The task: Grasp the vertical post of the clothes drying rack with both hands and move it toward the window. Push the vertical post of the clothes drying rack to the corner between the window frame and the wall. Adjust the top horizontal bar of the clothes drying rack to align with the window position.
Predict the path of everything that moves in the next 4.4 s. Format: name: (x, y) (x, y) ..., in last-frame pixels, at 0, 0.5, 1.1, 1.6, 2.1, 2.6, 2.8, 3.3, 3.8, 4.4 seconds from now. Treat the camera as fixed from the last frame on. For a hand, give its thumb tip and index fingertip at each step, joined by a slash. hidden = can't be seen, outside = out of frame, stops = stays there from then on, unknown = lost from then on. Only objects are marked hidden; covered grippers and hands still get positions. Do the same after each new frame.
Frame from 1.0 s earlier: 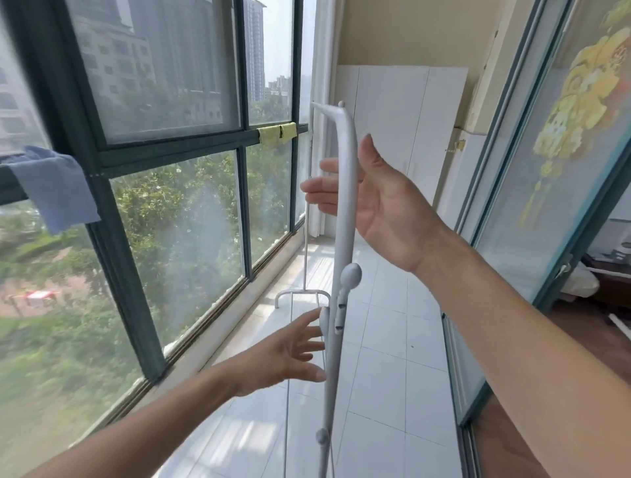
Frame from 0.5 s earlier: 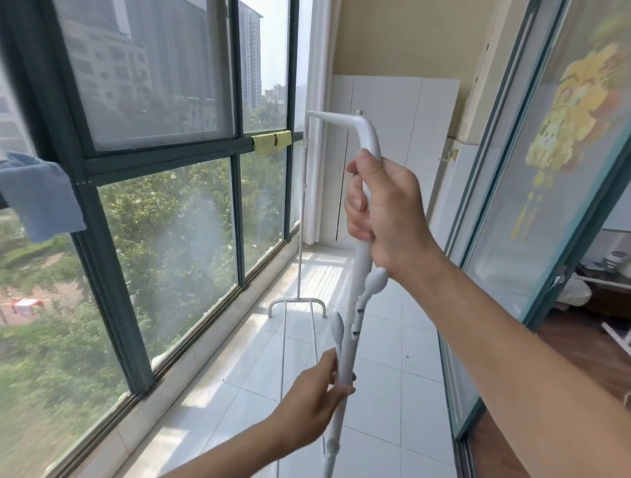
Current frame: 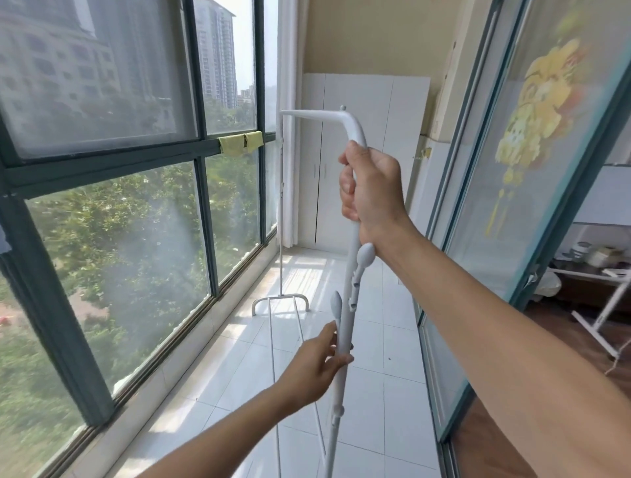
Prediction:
white clothes drying rack: (348, 310) (346, 253) (351, 207) (354, 191) (344, 176) (339, 171) (338, 170) (335, 172) (333, 175) (333, 179)
left hand: (350, 350)/(345, 336) (344, 285)/(335, 280) (350, 233)/(344, 230) (352, 214)/(348, 211) (343, 195)/(340, 193) (338, 187)/(336, 184) (338, 186)/(337, 183) (336, 188)/(336, 182) (334, 190)/(334, 185) (331, 190)/(324, 185)
right hand: (344, 144)/(339, 163) (350, 136)/(347, 147) (352, 129)/(352, 135) (352, 129)/(352, 133) (344, 125)/(344, 129) (339, 123)/(339, 127) (338, 122)/(338, 126) (334, 125)/(333, 129) (332, 126)/(331, 129) (350, 143)/(348, 147)

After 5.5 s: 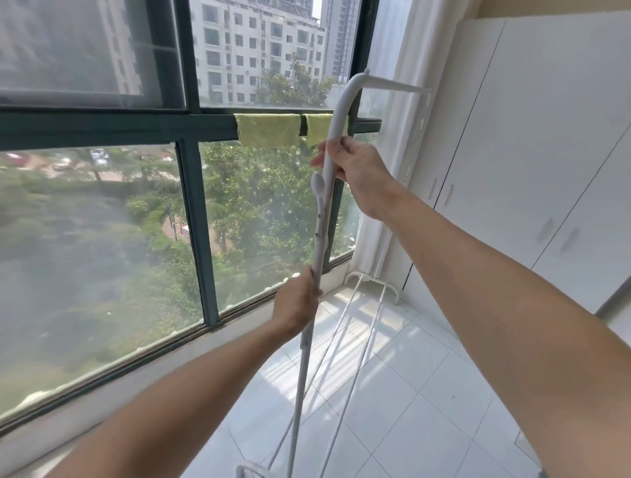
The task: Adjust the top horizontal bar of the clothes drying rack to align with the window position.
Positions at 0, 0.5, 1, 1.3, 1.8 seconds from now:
white clothes drying rack: (317, 266) (223, 220) (174, 190) (167, 179) (161, 179)
left hand: (317, 288)/(313, 283) (228, 240)/(229, 232) (176, 210)/(181, 205) (169, 201)/(171, 196) (165, 197)/(168, 191)
right hand: (327, 142)/(316, 151) (210, 106)/(206, 116) (153, 97)/(154, 104) (149, 91)/(150, 97) (140, 93)/(141, 96)

